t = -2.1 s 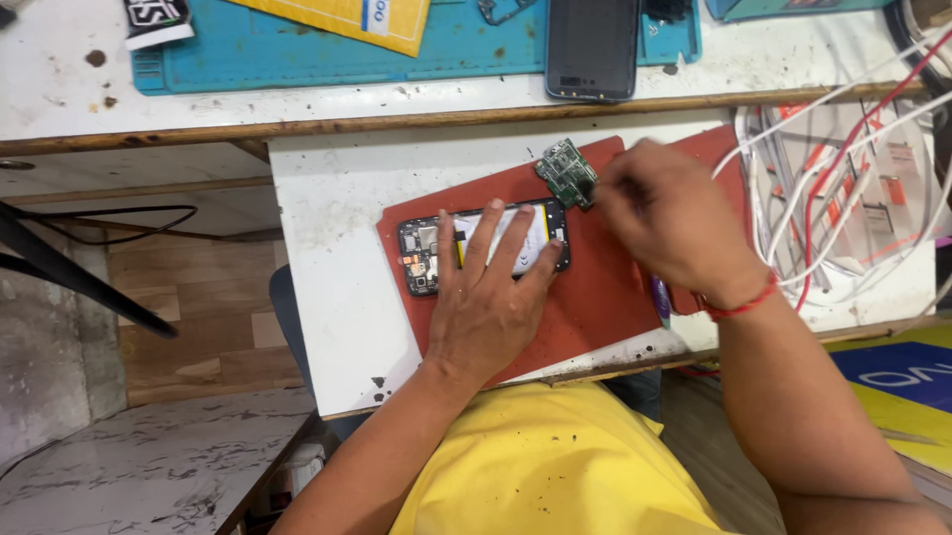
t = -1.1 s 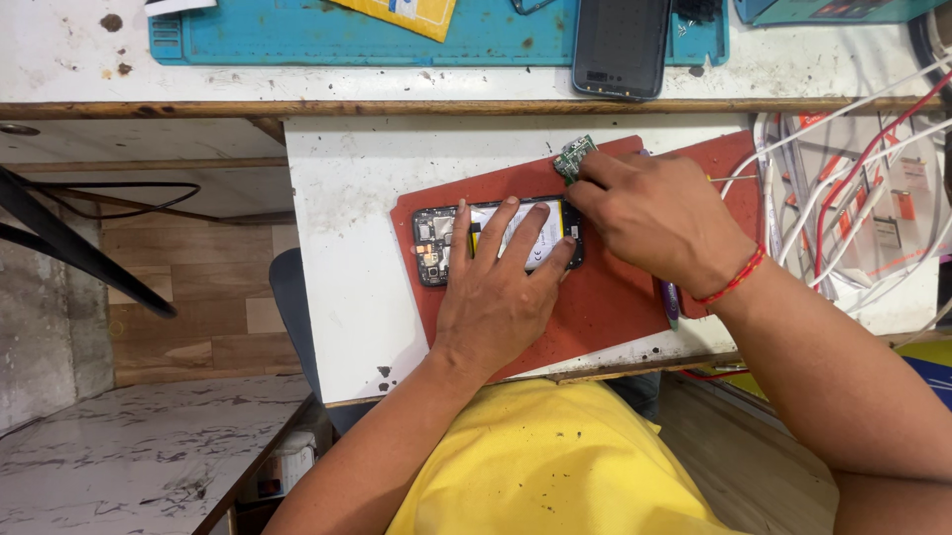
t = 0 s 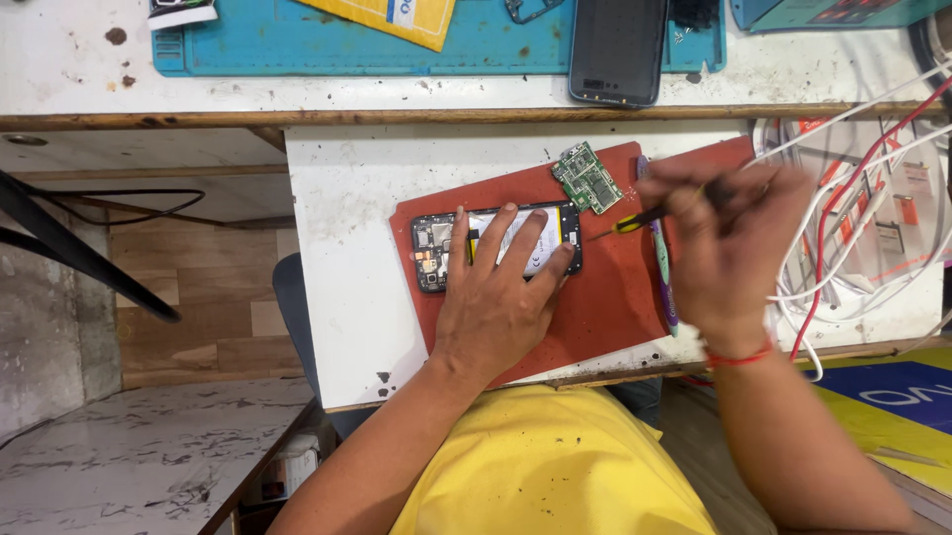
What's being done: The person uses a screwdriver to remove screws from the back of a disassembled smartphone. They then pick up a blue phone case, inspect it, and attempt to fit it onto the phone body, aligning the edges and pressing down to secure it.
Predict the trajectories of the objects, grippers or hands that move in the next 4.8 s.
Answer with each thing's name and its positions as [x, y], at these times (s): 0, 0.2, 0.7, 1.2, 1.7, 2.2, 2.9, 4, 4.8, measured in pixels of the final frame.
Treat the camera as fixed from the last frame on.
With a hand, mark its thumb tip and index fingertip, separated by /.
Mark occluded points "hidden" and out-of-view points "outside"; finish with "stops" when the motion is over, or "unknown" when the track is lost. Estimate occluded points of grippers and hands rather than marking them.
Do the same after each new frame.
yellow and black screwdriver: [654, 215] [647, 221] [648, 201] [643, 203] [641, 204] [637, 208] [637, 209] [639, 202] [640, 178]
right hand: [678, 197]/[721, 180] [641, 233]/[699, 211] [629, 207]/[702, 200] [621, 207]/[691, 202] [620, 206]/[689, 205] [619, 209]/[685, 210] [621, 209]/[685, 211] [627, 208]/[682, 201] [609, 202]/[685, 172]

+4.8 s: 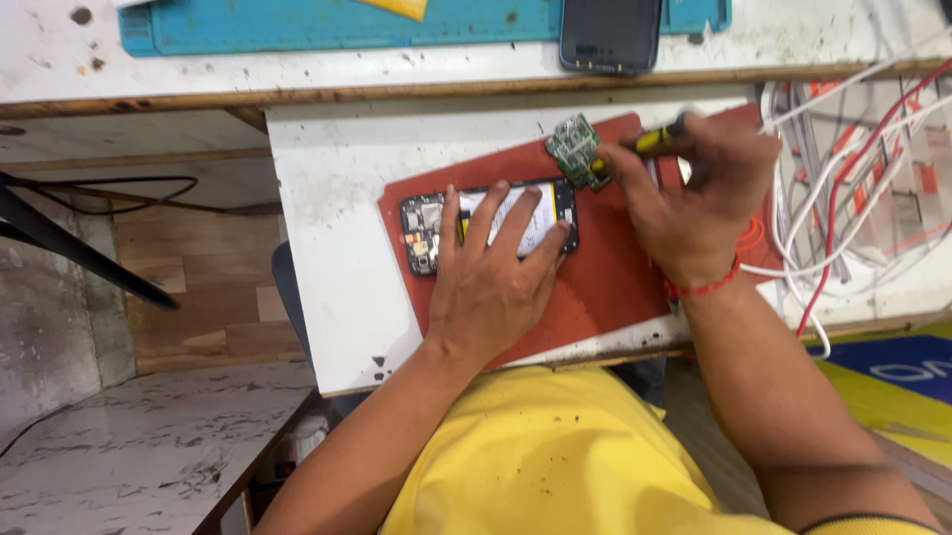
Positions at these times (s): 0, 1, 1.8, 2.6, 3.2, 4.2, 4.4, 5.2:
disassembled smartphone body: [489, 227] [489, 227] [489, 227] [489, 227] [489, 227] [483, 219] [481, 227] [463, 247]
yellow and black screwdriver: [632, 149] [592, 167] [600, 159] [607, 154] [601, 160] [639, 331] stops
left hand: [555, 262]/[561, 230] [548, 262]/[557, 232] [547, 265]/[556, 233] [548, 262]/[556, 234] [546, 263]/[554, 233] [382, 282]/[362, 253] [403, 281]/[382, 254] [459, 256]/[472, 239]
right hand: [601, 176]/[678, 140] [601, 168]/[614, 133] [588, 175]/[606, 115] [580, 154]/[621, 102] [573, 170]/[596, 124] [522, 249]/[493, 163] [516, 262]/[486, 171] [494, 266]/[485, 244]

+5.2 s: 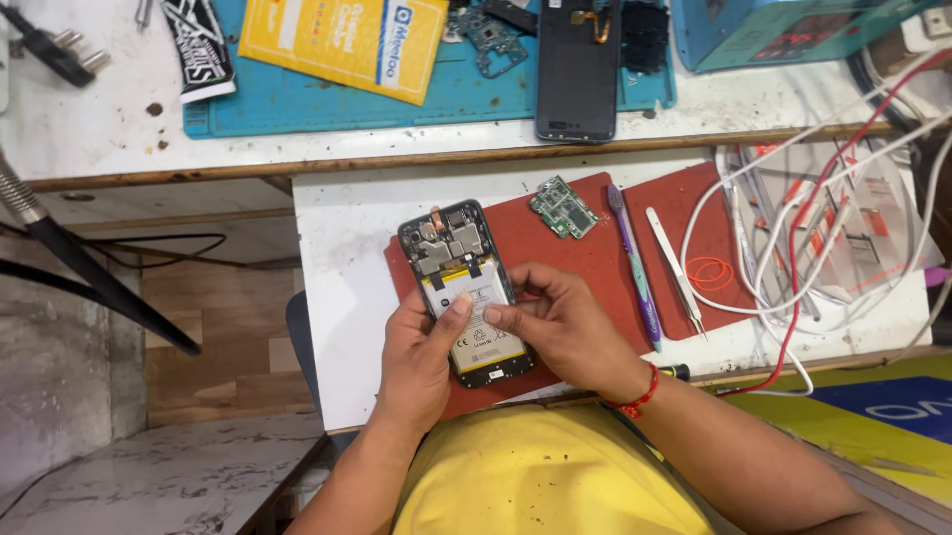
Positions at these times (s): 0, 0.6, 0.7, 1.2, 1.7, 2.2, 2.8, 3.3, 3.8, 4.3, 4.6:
disassembled smartphone body: [466, 293] [485, 301] [497, 304] [501, 308] [501, 302] [503, 303] [493, 316] stops
blue phone back cover: [577, 62] [577, 62] [577, 62] [577, 62] [577, 62] [577, 62] [577, 62] [578, 64] [553, 79] [536, 227] [512, 257]
black motherboard cover plate: [644, 37] [644, 37] [644, 37] [645, 130] [646, 203] [648, 208] [723, 216] [689, 229] [681, 232] [671, 240] [670, 241]
left hand: [461, 301]/[473, 285] [488, 301]/[475, 267] [497, 306]/[487, 268] [494, 309]/[484, 268] [495, 304]/[480, 257] [499, 306]/[483, 260] [583, 120]/[509, 64] [557, 111]/[521, 73] [504, 102]/[493, 98] [455, 264]/[456, 253] [447, 288]/[449, 279]
right hand: [492, 310]/[484, 290] [652, 64]/outside [659, 62]/[644, 1] [687, 49]/[680, 20] [674, 215]/[663, 188] [669, 210]/[666, 193] [719, 215]/[763, 185] [683, 222]/[708, 192] [676, 223]/[700, 195] [674, 216]/[676, 188] [595, 223]/[587, 209]

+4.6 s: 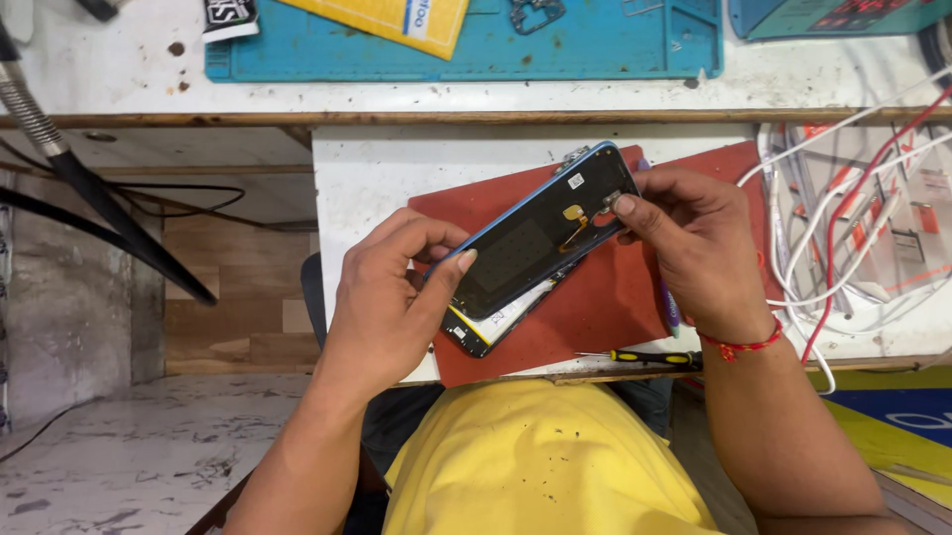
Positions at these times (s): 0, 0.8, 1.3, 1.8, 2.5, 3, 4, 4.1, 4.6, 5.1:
disassembled smartphone body: [506, 305] [506, 305] [506, 305] [506, 305] [506, 305] [506, 305] [506, 305] [506, 305] [518, 269] [523, 273]
blue phone back cover: [534, 230] [503, 224] [473, 250] [463, 259] [455, 265] [469, 236] [580, 272] [620, 267] [714, 230] [727, 226]
left hand: [464, 257]/[466, 248] [454, 267]/[452, 257] [431, 292]/[429, 282] [424, 305]/[426, 289] [419, 296]/[425, 286] [434, 277]/[433, 260] [533, 380]/[545, 339] [540, 392]/[531, 318] [524, 317]/[477, 251] [530, 317]/[483, 251]
right hand: [623, 202]/[616, 187] [597, 205]/[591, 179] [541, 253]/[539, 234] [538, 256]/[524, 241] [535, 264]/[522, 247] [532, 236]/[524, 224] [594, 299]/[586, 274] [628, 287]/[635, 252] [722, 251]/[737, 199] [733, 251]/[748, 197]

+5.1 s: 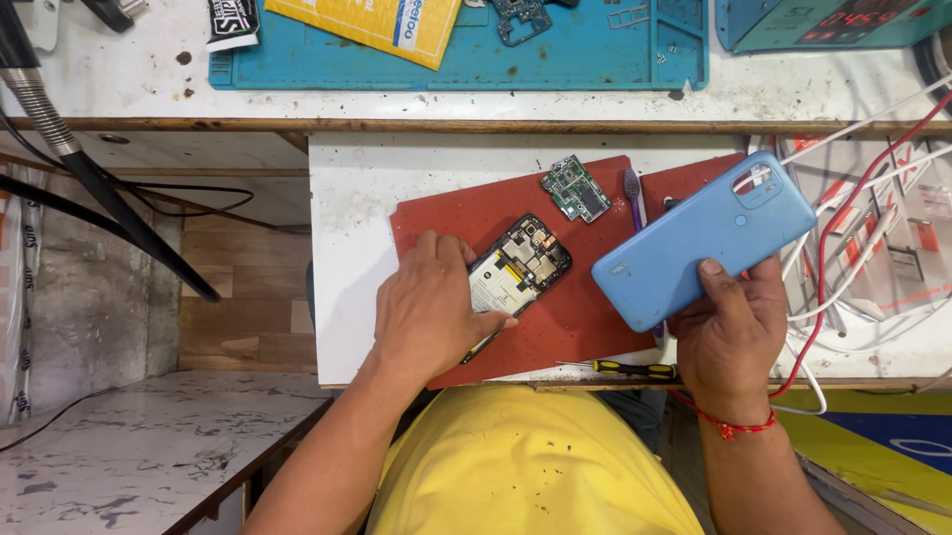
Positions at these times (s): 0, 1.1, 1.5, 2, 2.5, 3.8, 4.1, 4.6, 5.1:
disassembled smartphone body: [504, 284] [501, 292] [517, 302] [517, 302] hidden [510, 278] [515, 263] [508, 273] [494, 272]
blue phone back cover: [704, 242] [542, 256] [526, 275] [517, 297] [508, 277] [389, 224] [400, 230] [429, 223] [436, 220]
left hand: [509, 327]/[464, 261] [501, 297]/[498, 293] [488, 334]/[500, 329] [455, 274]/[450, 225] [435, 244]/[443, 230] [293, 225]/[303, 210] [302, 227]/[315, 214] [330, 232]/[338, 220] [335, 235]/[346, 223]
right hand: [707, 268]/[725, 213] [553, 228]/[536, 210] [529, 247]/[514, 227] [533, 273]/[522, 250] [557, 241]/[548, 228] [529, 322]/[513, 233] [537, 301]/[506, 219] [539, 296]/[523, 210] [526, 300]/[507, 214]

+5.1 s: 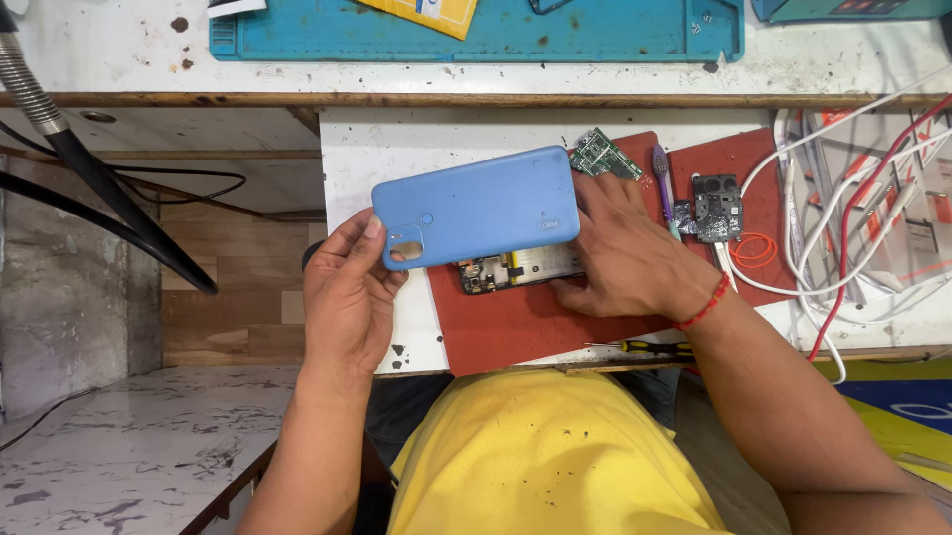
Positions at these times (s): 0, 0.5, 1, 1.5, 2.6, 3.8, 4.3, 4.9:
disassembled smartphone body: [531, 262] [519, 282] stops
blue phone back cover: [476, 208] [462, 201] [497, 234] [491, 242] [528, 254] [516, 272] [508, 289] [511, 278]
left hand: [373, 224]/[381, 212] [361, 228]/[356, 215] [393, 262]/[395, 223] [417, 269]/[419, 252] [452, 294]/[454, 276] [442, 284]/[440, 271] [436, 287]/[456, 283] [442, 300]/[450, 284]
right hand: [563, 289]/[546, 202] [568, 269]/[567, 157] [573, 227]/[544, 211] [559, 262]/[561, 247] [511, 270]/[513, 273] [542, 305]/[523, 314] [565, 313]/[573, 305] [554, 296]/[540, 291]

